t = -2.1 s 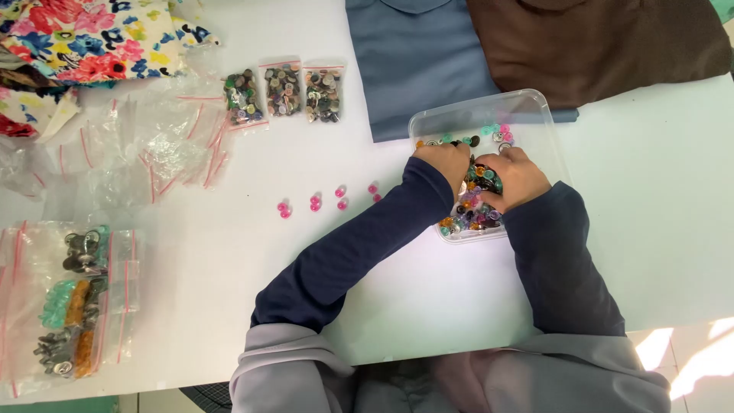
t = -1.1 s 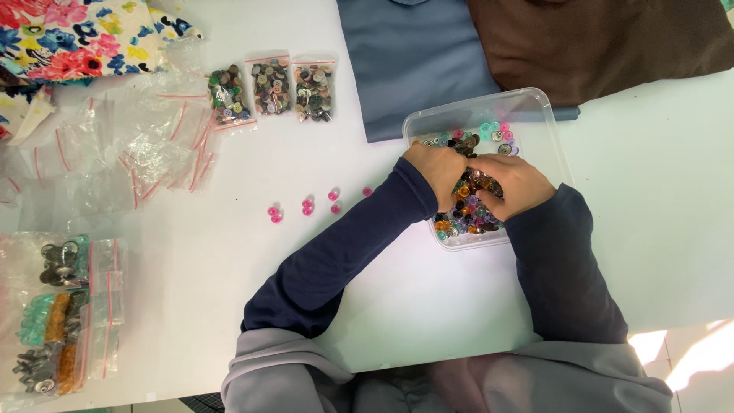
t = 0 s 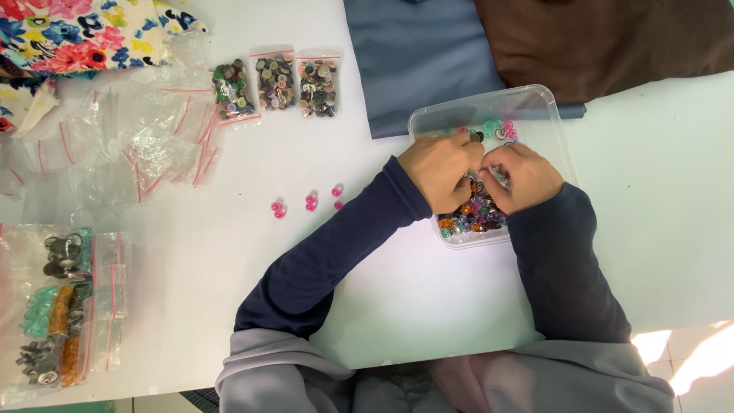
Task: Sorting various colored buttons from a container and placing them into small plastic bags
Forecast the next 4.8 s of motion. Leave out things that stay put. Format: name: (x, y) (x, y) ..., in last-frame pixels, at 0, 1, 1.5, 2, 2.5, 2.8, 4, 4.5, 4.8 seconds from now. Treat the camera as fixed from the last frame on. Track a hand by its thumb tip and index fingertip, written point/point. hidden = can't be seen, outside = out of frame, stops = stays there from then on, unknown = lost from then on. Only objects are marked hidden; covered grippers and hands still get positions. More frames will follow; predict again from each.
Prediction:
small clear zip bag: hidden hidden hidden hidden hidden hidden (172, 187) (228, 227) (241, 247)
pair of pink buttons: hidden hidden (441, 144) (207, 207) (222, 226) (220, 227) (204, 238) stops
left hand: (467, 178)/(467, 168) (480, 136)/(461, 134) (451, 147)/(455, 127) (225, 203)/(220, 194) (240, 233)/(227, 208) (240, 233)/(224, 207) (216, 221)/(197, 202) (210, 240)/(191, 216) (237, 240)/(229, 244)
right hand: (478, 171)/(482, 167) (446, 196)/(446, 184) (447, 171)/(451, 160) (297, 224)/(281, 219) (240, 215)/(234, 212) (241, 220)/(231, 215) (238, 223)/(222, 202) (243, 231)/(247, 233) (231, 244)/(237, 224)

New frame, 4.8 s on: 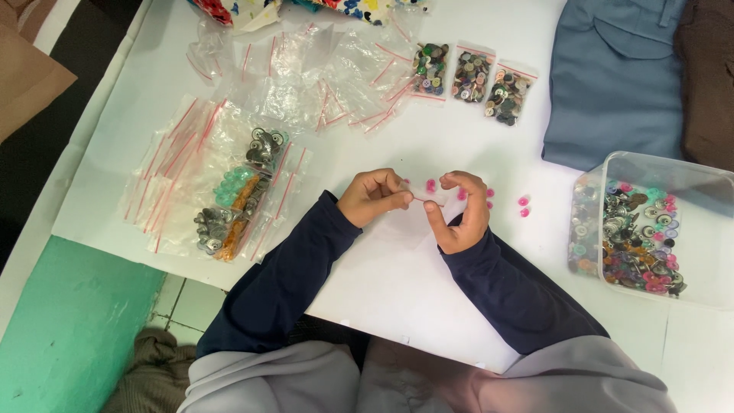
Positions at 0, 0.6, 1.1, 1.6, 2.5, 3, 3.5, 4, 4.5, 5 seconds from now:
small clear zip bag: (422, 204) (411, 217) (410, 215) (405, 209) (406, 208) (371, 179) (375, 173) (402, 206) (402, 202) (382, 173)
pair of pink buttons: (405, 181) (405, 181) (405, 181) (405, 181) (405, 181) (405, 181) (393, 202) (449, 186) (392, 221) (387, 200)
left hand: (410, 197)/(401, 197) (414, 213)/(398, 202) (410, 210)/(419, 204) (408, 207)/(420, 190) (409, 204)/(426, 185) (376, 151)/(389, 141) (368, 143)/(383, 140) (409, 196)/(420, 183) (402, 186)/(418, 177) (372, 144)/(398, 150)
right hand: (427, 198)/(441, 183) (411, 205)/(414, 197) (415, 208)/(422, 209) (408, 208)/(416, 208) (421, 217)/(424, 214) (441, 190)/(433, 173) (406, 205)/(398, 201) (444, 191)/(450, 178) (450, 191)/(441, 174) (439, 192)/(429, 194)

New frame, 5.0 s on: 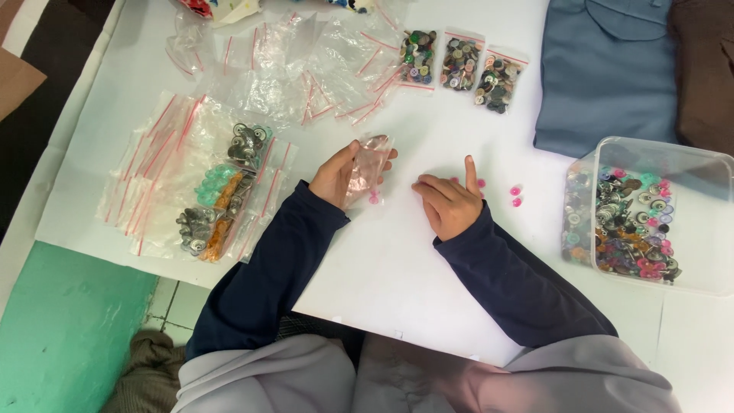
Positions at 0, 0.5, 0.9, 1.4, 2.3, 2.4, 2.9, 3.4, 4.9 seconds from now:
small clear zip bag: (368, 170) (395, 174) (430, 194) (420, 174) (423, 202) (425, 203) (417, 174) (419, 180) (438, 212)
pair of pink buttons: (374, 197) (395, 196) (421, 207) hidden hidden hidden hidden hidden hidden
pair of pink buttons: (422, 187) (426, 193) (465, 184) hidden hidden hidden hidden hidden hidden
pair of pink buttons: hidden hidden hidden (459, 184) (461, 200) (458, 201) hidden hidden hidden
pair of pink buttons: (481, 184) (481, 184) (481, 184) (481, 184) (481, 184) hidden hidden hidden (477, 208)
left hand: (356, 141)/(384, 145) (385, 150)/(415, 146) (433, 179)/(458, 182) (414, 142)/(442, 152) (440, 188)/(457, 193) (438, 190)/(456, 196) (414, 140)/(445, 150) (420, 150)/(452, 161) (453, 195)/(472, 199)
right hand: (426, 187)/(417, 189) (432, 191)/(427, 186) (467, 187)/(464, 174) (465, 184)/(458, 170) (458, 202)/(469, 194) (459, 204)/(469, 182) (476, 192)/(474, 183) (479, 202)/(478, 197) (480, 201)/(479, 191)

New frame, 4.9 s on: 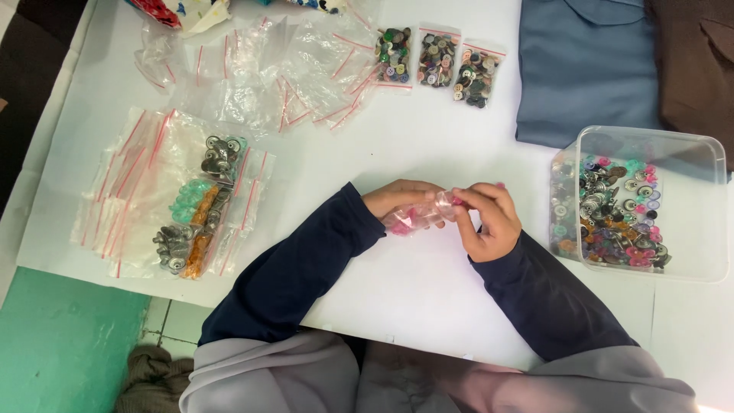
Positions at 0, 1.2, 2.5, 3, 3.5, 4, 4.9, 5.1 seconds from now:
small clear zip bag: (421, 213) (407, 186) (455, 185) (461, 172) (455, 165) (464, 166) (457, 186) (456, 173)
pair of pink buttons: (500, 186) (469, 207) hidden hidden hidden hidden hidden hidden
left hand: (434, 195)/(455, 197) (405, 152)/(438, 160) (441, 204)/(439, 159) (438, 195)/(438, 180) (444, 210)/(444, 178) (443, 200)/(443, 186) (445, 210)/(443, 189) (443, 211)/(442, 186)
right hand: (461, 201)/(459, 190) (480, 208)/(466, 207) (433, 203)/(442, 196) (455, 187)/(461, 170) (455, 191)/(463, 174) (456, 195)/(466, 179) (455, 201)/(459, 182) (447, 202)/(451, 189)

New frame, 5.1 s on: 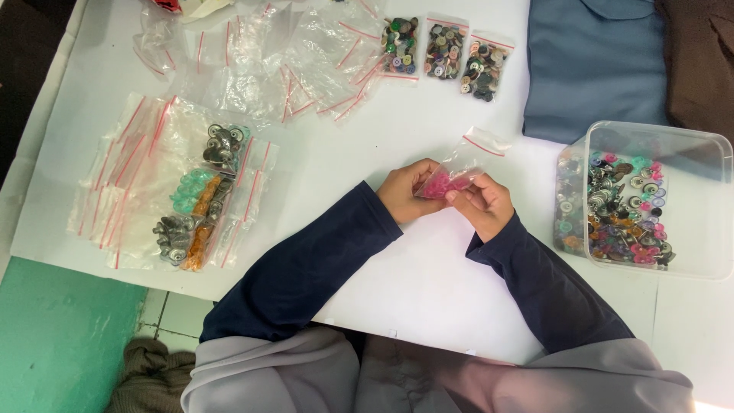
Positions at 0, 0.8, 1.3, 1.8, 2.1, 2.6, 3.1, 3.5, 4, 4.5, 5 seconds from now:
small clear zip bag: (461, 166) (482, 168) (477, 175) (479, 169) (469, 164) (462, 167) (469, 168) (471, 159) (459, 171) (466, 177) (470, 170)
left hand: (447, 205)/(446, 179) (448, 188)/(450, 174) (453, 202)/(450, 177) (451, 200)/(450, 175) (449, 198)/(449, 175) (449, 200)/(447, 174) (455, 189)/(456, 173) (450, 186)/(452, 171) (445, 192)/(437, 187) (450, 195)/(446, 186) (449, 181)/(449, 176)
right hand: (451, 195)/(455, 182) (457, 186)/(458, 175) (459, 193)/(463, 185) (459, 189)/(466, 173) (462, 188)/(465, 173) (460, 187)/(464, 172) (466, 186)/(480, 174) (462, 186)/(479, 153) (454, 189)/(471, 163) (473, 180)/(475, 169) (473, 176)/(469, 178)

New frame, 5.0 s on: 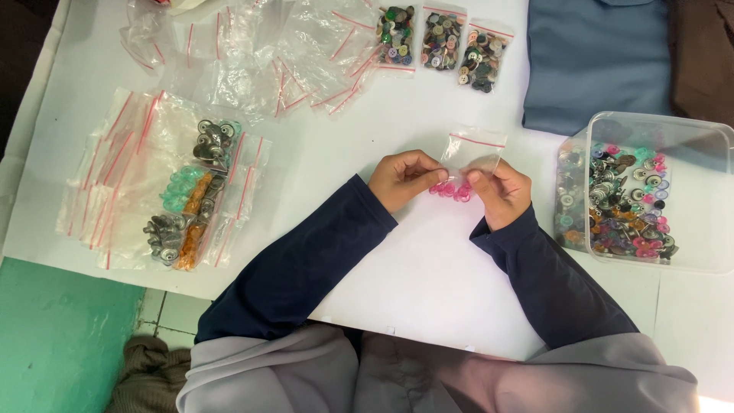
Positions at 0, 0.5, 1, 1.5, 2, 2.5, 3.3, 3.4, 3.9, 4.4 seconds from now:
small clear zip bag: (467, 164) (465, 167) (477, 160) (472, 178) (470, 178) (450, 163) (442, 163) (443, 159) (444, 158) (453, 161)
left hand: (446, 176)/(446, 170) (445, 174)/(444, 163) (449, 192)/(442, 172) (442, 190)/(444, 178) (445, 194)/(446, 181) (446, 197)/(447, 178) (446, 197)/(442, 169) (450, 193)/(443, 174) (447, 189)/(446, 177) (446, 185)/(444, 176)
right hand: (470, 171)/(466, 173) (464, 177)/(466, 164) (480, 166)/(484, 159) (457, 181)/(455, 180) (459, 178)/(460, 171) (463, 179)/(470, 164) (458, 182)/(467, 164) (462, 178)/(468, 160) (451, 191)/(459, 168) (455, 186)/(457, 178)

